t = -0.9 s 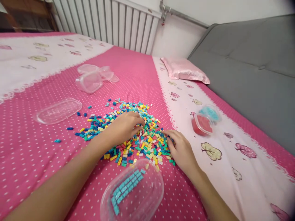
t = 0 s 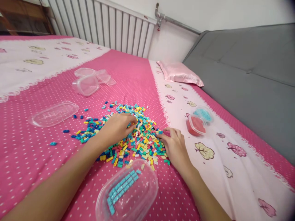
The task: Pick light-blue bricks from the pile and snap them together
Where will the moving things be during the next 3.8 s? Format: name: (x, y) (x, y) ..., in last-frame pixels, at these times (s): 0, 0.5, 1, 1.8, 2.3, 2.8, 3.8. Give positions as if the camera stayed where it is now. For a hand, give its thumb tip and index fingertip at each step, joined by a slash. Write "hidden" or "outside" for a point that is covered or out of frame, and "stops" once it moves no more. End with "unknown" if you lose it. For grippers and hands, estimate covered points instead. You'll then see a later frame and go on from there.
light-blue brick: hidden hidden (151, 186) (158, 179) (144, 179) (118, 217) (119, 217)
right hand: (162, 138)/(156, 137) (161, 143)/(160, 143) (162, 152)/(163, 151) (162, 177)/(161, 181) (146, 178)/(146, 173) (133, 208)/outside (134, 206)/(130, 216)

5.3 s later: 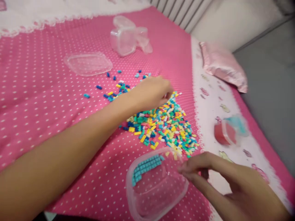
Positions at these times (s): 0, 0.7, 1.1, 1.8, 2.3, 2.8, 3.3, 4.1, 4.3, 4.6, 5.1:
light-blue brick: hidden hidden hidden (189, 152) (148, 179) (146, 177) (144, 179) hidden hidden hidden hidden
left hand: (164, 98)/(167, 101) (164, 126)/(163, 128) (163, 128)/(165, 130) (190, 147)/(193, 139) (192, 132)/(187, 131) (190, 134)/(185, 131) (188, 132)/(185, 130) (187, 131)/(184, 130) stops

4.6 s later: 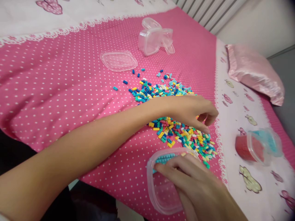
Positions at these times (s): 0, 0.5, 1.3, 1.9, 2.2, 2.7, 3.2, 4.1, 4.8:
light-blue brick: hidden hidden hidden hidden hidden hidden hidden (212, 146) (166, 167)
left hand: (207, 132)/(204, 130) (206, 130)/(205, 129) (206, 130)/(204, 130) (184, 108)/(184, 111) (176, 98)/(174, 100) (174, 113)/(176, 115) (196, 129)/(196, 125) (190, 124)/(199, 119) (197, 130)/(202, 124)
right hand: (173, 175)/(155, 173) (163, 177)/(153, 172) (174, 172)/(156, 163) (207, 168)/(187, 158) (218, 149)/(210, 142) (215, 150)/(202, 142) (223, 147)/(215, 138) (214, 151)/(210, 145) (180, 170)/(170, 178)

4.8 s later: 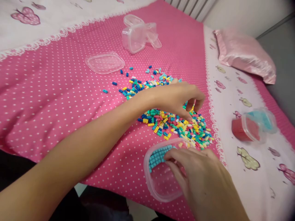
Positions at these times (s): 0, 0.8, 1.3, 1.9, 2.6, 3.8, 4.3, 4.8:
light-blue brick: hidden hidden hidden hidden hidden (174, 160) (168, 159) (168, 158)
left hand: (189, 120)/(193, 114) (189, 121)/(193, 114) (185, 113)/(190, 109) (170, 108)/(171, 111) (175, 109)/(173, 113) (201, 133)/(202, 122) (206, 128)/(205, 118) (202, 129)/(205, 120)
right hand: (177, 161)/(168, 169) (176, 161)/(167, 168) (176, 159)/(171, 167) (202, 139)/(196, 138) (207, 141)/(198, 142) (187, 154)/(180, 163) (176, 153)/(175, 160) (172, 154)/(170, 156)

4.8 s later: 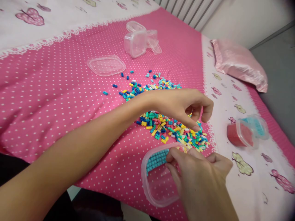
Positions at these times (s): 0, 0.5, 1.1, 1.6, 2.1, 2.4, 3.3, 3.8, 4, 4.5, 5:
clear plastic container: (167, 175) (167, 175) (166, 172) (165, 171) (165, 170) (164, 169) (164, 168) (169, 167) (169, 165) (175, 165) (177, 168)
slab of light-blue bricks: (157, 160) (157, 160) (155, 161) (155, 162) (156, 158) (156, 158) (156, 157) (156, 159) (157, 155) (163, 158) (166, 158)
left hand: (198, 134)/(202, 125) (196, 129)/(199, 123) (196, 128)/(198, 123) (195, 128)/(198, 124) (195, 125)/(198, 123) (179, 106)/(181, 105) (161, 94)/(164, 95) (155, 99)/(157, 102) (149, 93)/(153, 97) (161, 96)/(162, 100) (162, 103)/(162, 106)
right hand: (170, 157)/(168, 159) (176, 156)/(164, 158) (178, 161)/(162, 162) (168, 159)/(151, 163) (186, 152)/(173, 151) (183, 147)/(173, 152) (180, 148)/(174, 159) (191, 143)/(180, 136) (187, 147)/(177, 139) (187, 151)/(176, 144) (207, 143)/(190, 135)

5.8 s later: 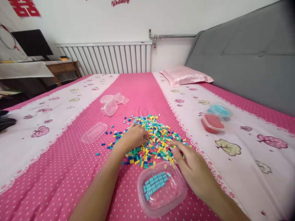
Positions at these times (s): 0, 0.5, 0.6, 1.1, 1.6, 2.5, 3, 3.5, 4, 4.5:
light-blue brick: hidden (169, 150) (170, 152) (168, 167) (170, 185) stops
left hand: (147, 141)/(146, 142) (171, 153)/(166, 151) (171, 155)/(167, 152) (165, 148)/(164, 144) (165, 152)/(166, 146) (151, 138)/(151, 137) (148, 135)/(148, 135) stops
right hand: (173, 147)/(167, 145) (170, 153)/(168, 149) (172, 153)/(169, 150) (178, 172)/(174, 176) (172, 169)/(175, 181) (177, 173)/(177, 178) (175, 175)/(173, 181) (177, 172)/(176, 178) (176, 173)/(174, 177) (178, 173)/(176, 179)

